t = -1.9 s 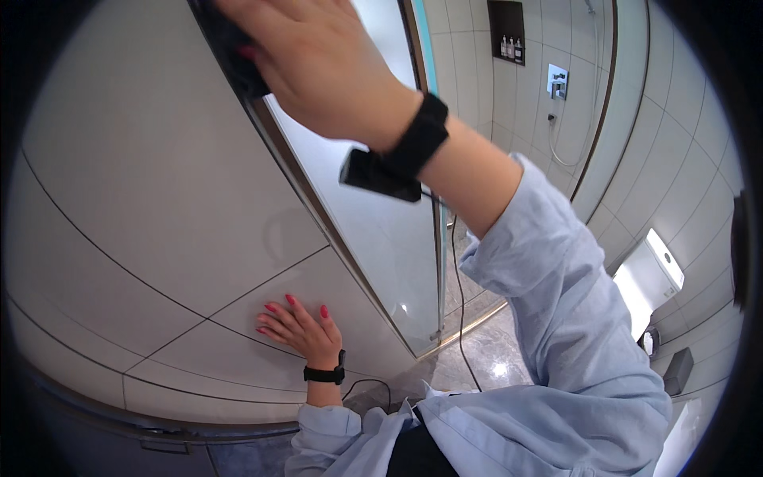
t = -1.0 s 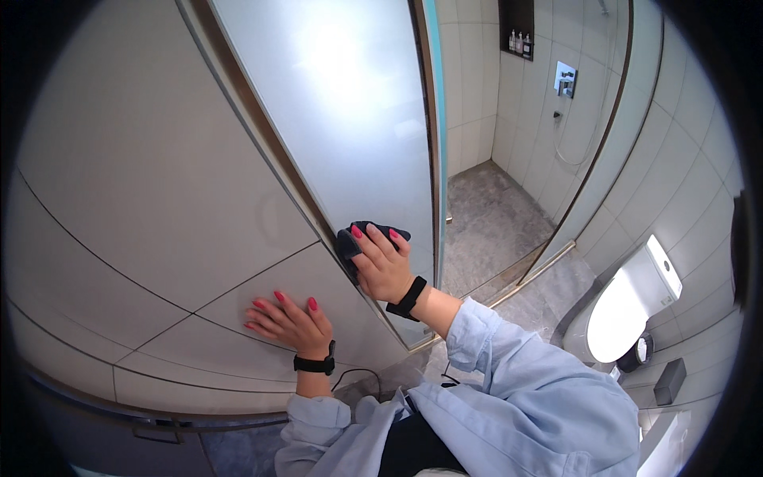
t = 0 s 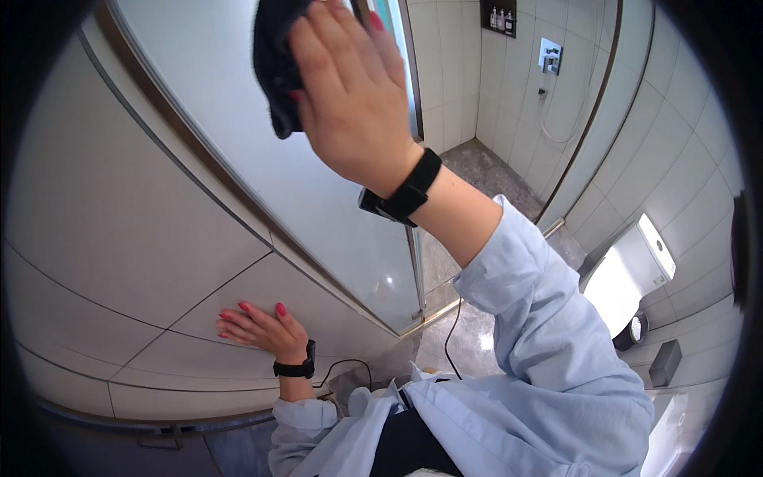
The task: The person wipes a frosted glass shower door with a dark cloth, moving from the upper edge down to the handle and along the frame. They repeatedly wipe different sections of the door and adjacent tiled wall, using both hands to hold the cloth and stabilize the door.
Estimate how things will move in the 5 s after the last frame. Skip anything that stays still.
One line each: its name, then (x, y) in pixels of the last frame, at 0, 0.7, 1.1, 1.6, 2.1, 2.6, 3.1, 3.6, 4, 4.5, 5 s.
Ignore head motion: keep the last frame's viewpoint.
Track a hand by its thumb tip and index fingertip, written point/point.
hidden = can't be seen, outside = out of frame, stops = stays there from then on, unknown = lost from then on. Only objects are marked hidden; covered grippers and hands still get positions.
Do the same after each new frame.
dark navy cloth: (290, 60) (275, 178) (345, 186) (360, 208) (353, 259) (235, 152) (338, 263) (340, 131) (357, 185) (382, 264) (334, 117)
right hand: (321, 57)/(277, 25) (267, 214)/(237, 179) (335, 207)/(313, 182) (340, 237)/(336, 205) (352, 269)/(327, 261) (260, 153)/(208, 124) (338, 282)/(320, 267) (365, 145)/(332, 124) (364, 206)/(340, 184) (376, 275)/(359, 269) (326, 148)/(370, 71)

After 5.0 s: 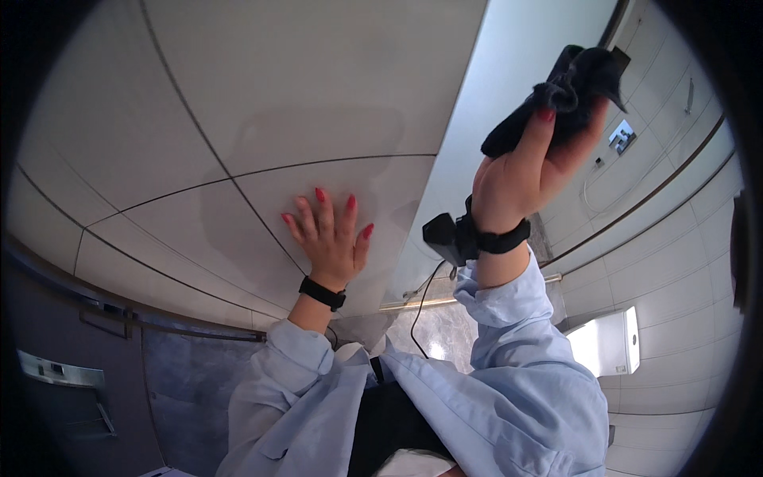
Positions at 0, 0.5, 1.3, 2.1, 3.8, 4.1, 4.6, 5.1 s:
dark navy cloth: (560, 98) (327, 239) (561, 90) (514, 114) (470, 200) (475, 204) (514, 182) (559, 221)
frosted glass shower door with brass handle: hidden hidden hidden (489, 82) (433, 130) (441, 130) (472, 132) (489, 146)
left hand: (368, 228)/(346, 195) (335, 300)/(297, 263) (402, 306)/(408, 301) (461, 259)/(460, 241) (499, 237)/(503, 218) (499, 242)/(503, 222) (515, 227)/(519, 203) (517, 219)/(513, 204)
right hand: (546, 113)/(597, 92) (325, 265)/(298, 250) (521, 103)/(560, 62) (511, 127)/(518, 93) (471, 205)/(475, 194) (475, 208)/(482, 200) (525, 172)/(518, 172) (574, 205)/(554, 207)

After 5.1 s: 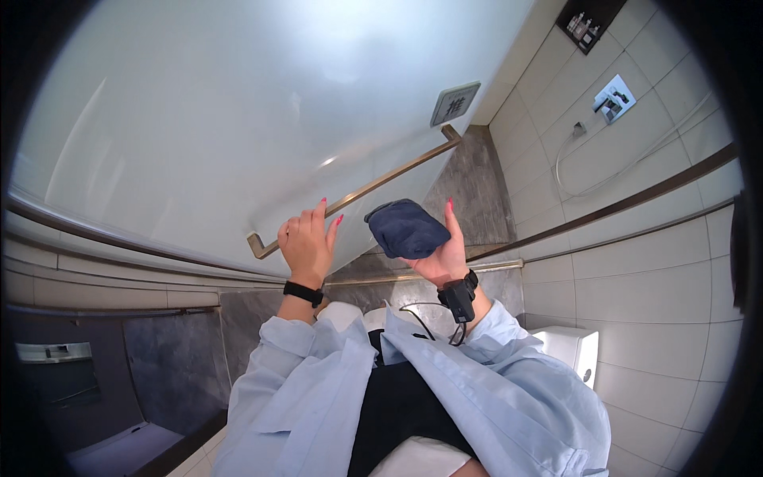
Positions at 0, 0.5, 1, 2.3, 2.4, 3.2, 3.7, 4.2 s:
dark navy cloth: (407, 229) (431, 237) (429, 242) (413, 260) (415, 258) (342, 222) (333, 224) (429, 180)
frosted glass shower door with brass handle: (292, 125) (293, 139) (318, 116) (318, 116) (318, 116) (299, 135) (296, 138) (293, 135)
left hand: (335, 222)/(324, 204) (343, 234)/(333, 216) (436, 282)/(439, 241) (405, 237)/(413, 230) (401, 234)/(406, 226) (254, 253)/(263, 247) (280, 242)/(278, 233) (308, 245)/(292, 242)
right hand: (450, 201)/(401, 205) (449, 232)/(431, 218) (468, 230)/(432, 216) (425, 258)/(408, 253) (428, 253)/(413, 250) (328, 247)/(314, 220) (313, 247)/(324, 228) (412, 197)/(423, 178)

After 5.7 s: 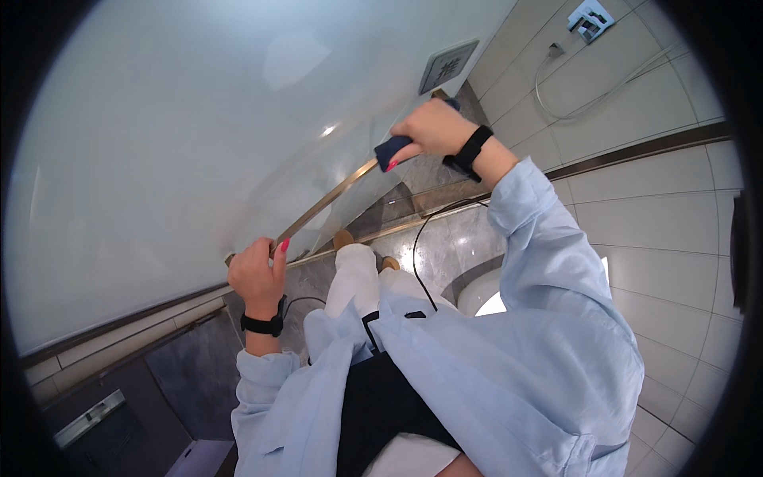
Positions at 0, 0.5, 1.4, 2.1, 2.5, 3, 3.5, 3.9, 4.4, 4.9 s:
dark navy cloth: (408, 138) (413, 129) (434, 181) (464, 157) (425, 97) (425, 109) (423, 108) (426, 110) (434, 108) (439, 95)
frosted glass shower door with brass handle: (244, 137) (240, 107) (242, 103) (247, 91) (244, 88) (250, 100) (246, 106) (251, 111) (251, 124) (257, 84)
left hand: (282, 243)/(271, 248) (278, 243)/(270, 246) (323, 206)/(304, 216) (326, 206)/(306, 216) (326, 205)/(305, 216) (329, 202)/(309, 216) (331, 199)/(312, 213) (331, 199)/(313, 213) (337, 200)/(321, 210) (346, 187)/(325, 202)
right hand: (393, 165)/(406, 137) (441, 118)/(408, 127) (459, 159)/(444, 150) (488, 141)/(470, 132) (432, 94)/(448, 98) (442, 88)/(426, 101) (441, 84)/(431, 93) (441, 87)/(428, 93) (445, 85)/(430, 97) (453, 79)/(434, 80)

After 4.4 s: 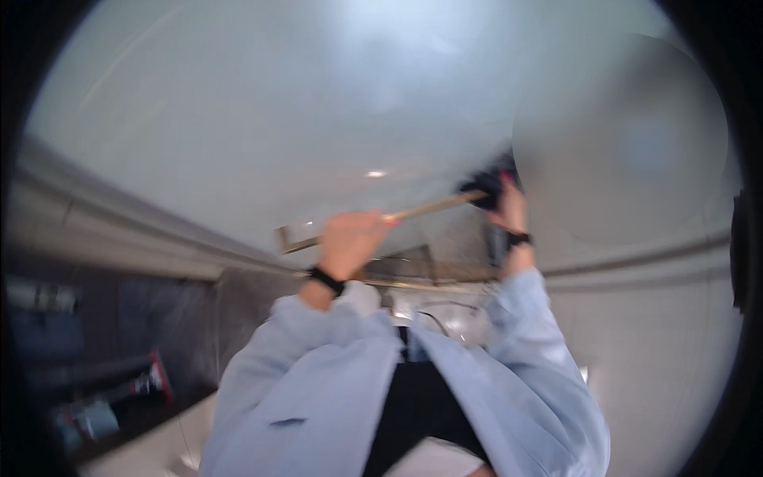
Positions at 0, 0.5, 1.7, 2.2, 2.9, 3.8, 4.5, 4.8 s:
dark navy cloth: (489, 186) (496, 177) (323, 229) (308, 242) (302, 244) (348, 233) (410, 201) (461, 185)
frosted glass shower door with brass handle: (346, 131) (358, 103) (351, 60) (298, 42) (315, 143) (289, 143) (312, 129) (331, 128)
left hand: (389, 225)/(371, 228) (401, 218)/(377, 223) (266, 269)/(272, 262) (252, 277)/(259, 273) (249, 279)/(257, 274) (244, 264)/(254, 257) (285, 244)/(288, 232) (337, 242)/(330, 226)
right hand: (505, 170)/(489, 176) (512, 168)/(496, 163) (339, 217)/(349, 213) (317, 228)/(309, 228) (313, 224)/(309, 223) (351, 219)/(348, 214) (430, 182)/(415, 183) (486, 168)/(468, 170)

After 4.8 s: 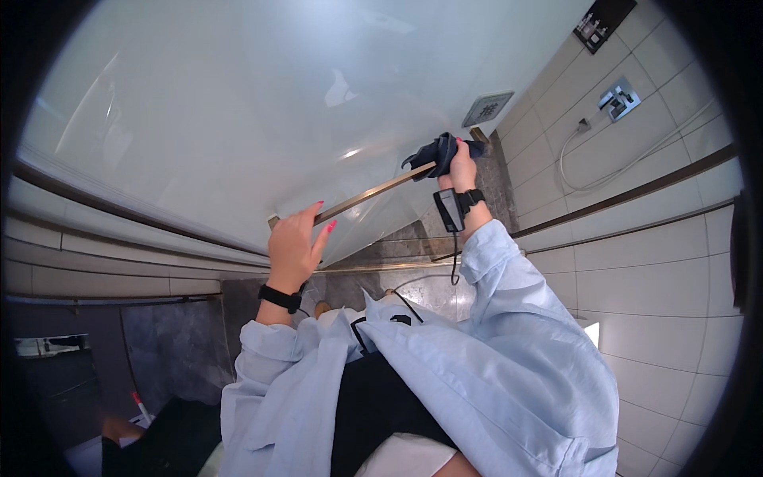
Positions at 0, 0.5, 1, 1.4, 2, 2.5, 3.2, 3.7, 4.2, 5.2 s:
dark navy cloth: (439, 156) (369, 185) (419, 159) (366, 197) hidden (628, 199) (637, 193) (572, 226) (713, 200) hidden
frosted glass shower door with brass handle: (304, 119) (306, 119) (302, 128) (304, 92) (370, 9) outside stops
left hand: (327, 227)/(318, 212) (317, 232)/(309, 223) (322, 230)/(311, 227) (317, 226)/(304, 230) (349, 196)/(347, 189) (470, 219)/(473, 214) (492, 203)/(498, 199) (487, 193)/(491, 191) (564, 174)/(572, 177) (587, 193)/(578, 196)
right hand: (461, 137)/(444, 142) (392, 160)/(380, 165) (434, 142)/(418, 147) (381, 178)/(363, 189) unknown

